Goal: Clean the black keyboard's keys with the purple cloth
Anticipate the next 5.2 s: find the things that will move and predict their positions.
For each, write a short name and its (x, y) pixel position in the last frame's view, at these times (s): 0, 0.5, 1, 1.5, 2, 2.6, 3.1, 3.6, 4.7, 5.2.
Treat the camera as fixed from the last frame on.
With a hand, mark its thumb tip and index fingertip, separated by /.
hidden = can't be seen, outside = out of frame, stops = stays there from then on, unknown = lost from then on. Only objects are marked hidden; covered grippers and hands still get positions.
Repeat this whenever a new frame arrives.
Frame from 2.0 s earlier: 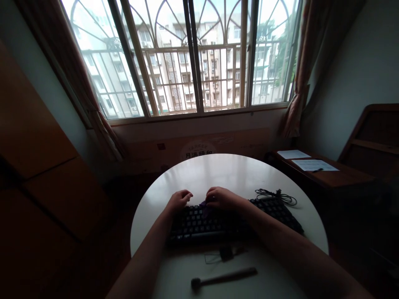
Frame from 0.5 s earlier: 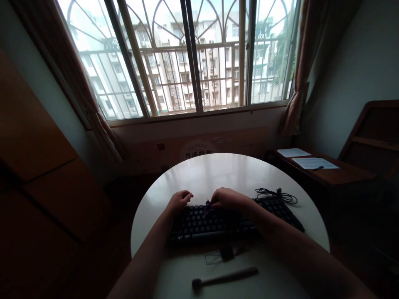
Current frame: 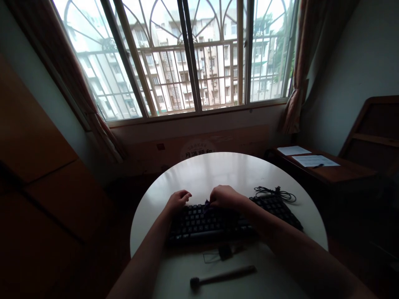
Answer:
purple cloth: (208, 206) (214, 205) (213, 205) (213, 205) (219, 204) (218, 205) (218, 205) (240, 196) (238, 198) (227, 200)
right hand: (213, 206)/(211, 205) (218, 207)/(216, 207) (216, 206)/(215, 204) (215, 205)/(215, 203) (224, 205)/(222, 204) (221, 204)/(221, 203) (222, 205)/(222, 205) (238, 193)/(239, 196) (240, 200)/(238, 201) (228, 201)/(228, 202)

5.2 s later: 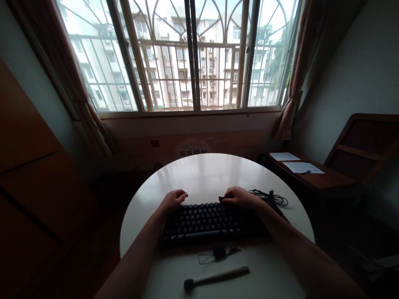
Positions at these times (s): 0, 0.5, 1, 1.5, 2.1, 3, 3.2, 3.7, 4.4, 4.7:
purple cloth: (223, 201) (223, 201) (225, 201) (227, 200) (230, 200) (232, 200) (234, 199) (235, 200) (271, 185) (247, 199)
right hand: (223, 202)/(224, 203) (223, 202)/(221, 202) (226, 203)/(225, 203) (226, 202)/(226, 202) (230, 202)/(229, 203) (232, 203)/(231, 203) (233, 203)/(234, 203) (236, 202)/(236, 202) (268, 175)/(266, 171) (248, 198)/(247, 198)

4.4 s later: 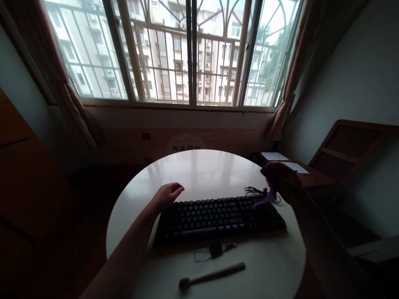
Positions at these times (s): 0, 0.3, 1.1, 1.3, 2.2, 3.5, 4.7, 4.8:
purple cloth: (269, 183) (244, 196) (243, 195) (245, 194) (274, 192) (256, 201) (262, 191) (258, 196)
left hand: (183, 189)/(184, 192) (183, 190)/(184, 192) (184, 194)/(186, 196) (184, 194)/(185, 196) (185, 193)/(187, 193) (215, 223)/(216, 201) stops
right hand: (268, 172)/(265, 169) (244, 195)/(243, 195) (241, 199)/(242, 198) (246, 199)/(244, 196) (271, 191)/(276, 192) (258, 206)/(256, 208) (260, 192)/(259, 194) (258, 197)/(255, 197)

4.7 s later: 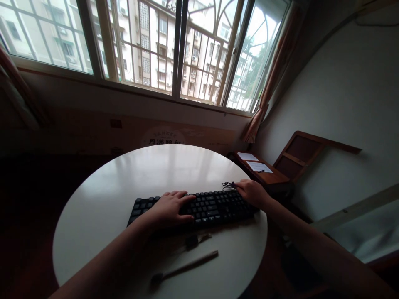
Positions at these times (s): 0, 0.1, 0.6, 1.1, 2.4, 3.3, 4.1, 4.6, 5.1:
purple cloth: (238, 188) (234, 192) (240, 207) (250, 202) (245, 211) (239, 182) (252, 219) (241, 188) (246, 203)
right hand: (236, 188)/(235, 190) (234, 193)/(231, 193) (242, 217)/(236, 214) (248, 203)/(248, 208) (249, 219)/(242, 211) (241, 181)/(239, 182) (252, 221)/(250, 224) (242, 189)/(237, 187) (248, 211)/(242, 209)

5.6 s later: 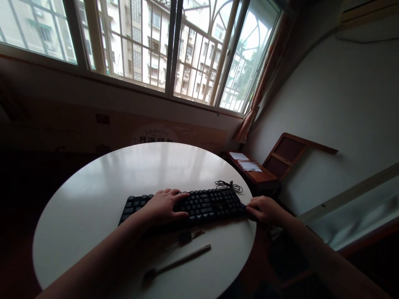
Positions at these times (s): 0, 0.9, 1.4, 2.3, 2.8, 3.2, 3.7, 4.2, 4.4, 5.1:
purple cloth: (249, 210) (241, 208) (243, 190) (241, 192) (242, 205) (249, 215) (222, 206) (222, 212) (222, 213) (232, 216)
right hand: (247, 207)/(248, 214) (243, 212)/(237, 210) (243, 186)/(240, 188) (243, 189)/(239, 190) (242, 205)/(241, 211) (249, 215)/(244, 215) (224, 207)/(220, 206) (225, 216)/(221, 215) (225, 218)/(219, 213) (235, 220)/(230, 218)

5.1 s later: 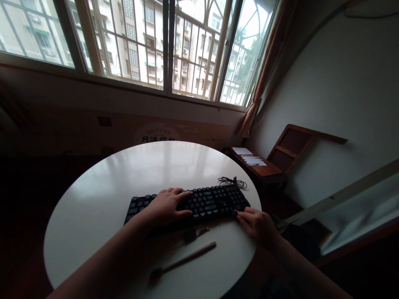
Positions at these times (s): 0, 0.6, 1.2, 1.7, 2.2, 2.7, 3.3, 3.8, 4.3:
purple cloth: (236, 213) (216, 185) (217, 194) (218, 179) (220, 189) (224, 188) (224, 189) (224, 190) (244, 200)
right hand: (239, 217)/(234, 215) (217, 184)/(214, 183) (217, 199)/(213, 200) (218, 178)/(219, 181) (219, 192)/(216, 194) (225, 191)/(224, 194) (224, 193)/(221, 195) (224, 193)/(221, 195) (211, 201)/(208, 200)

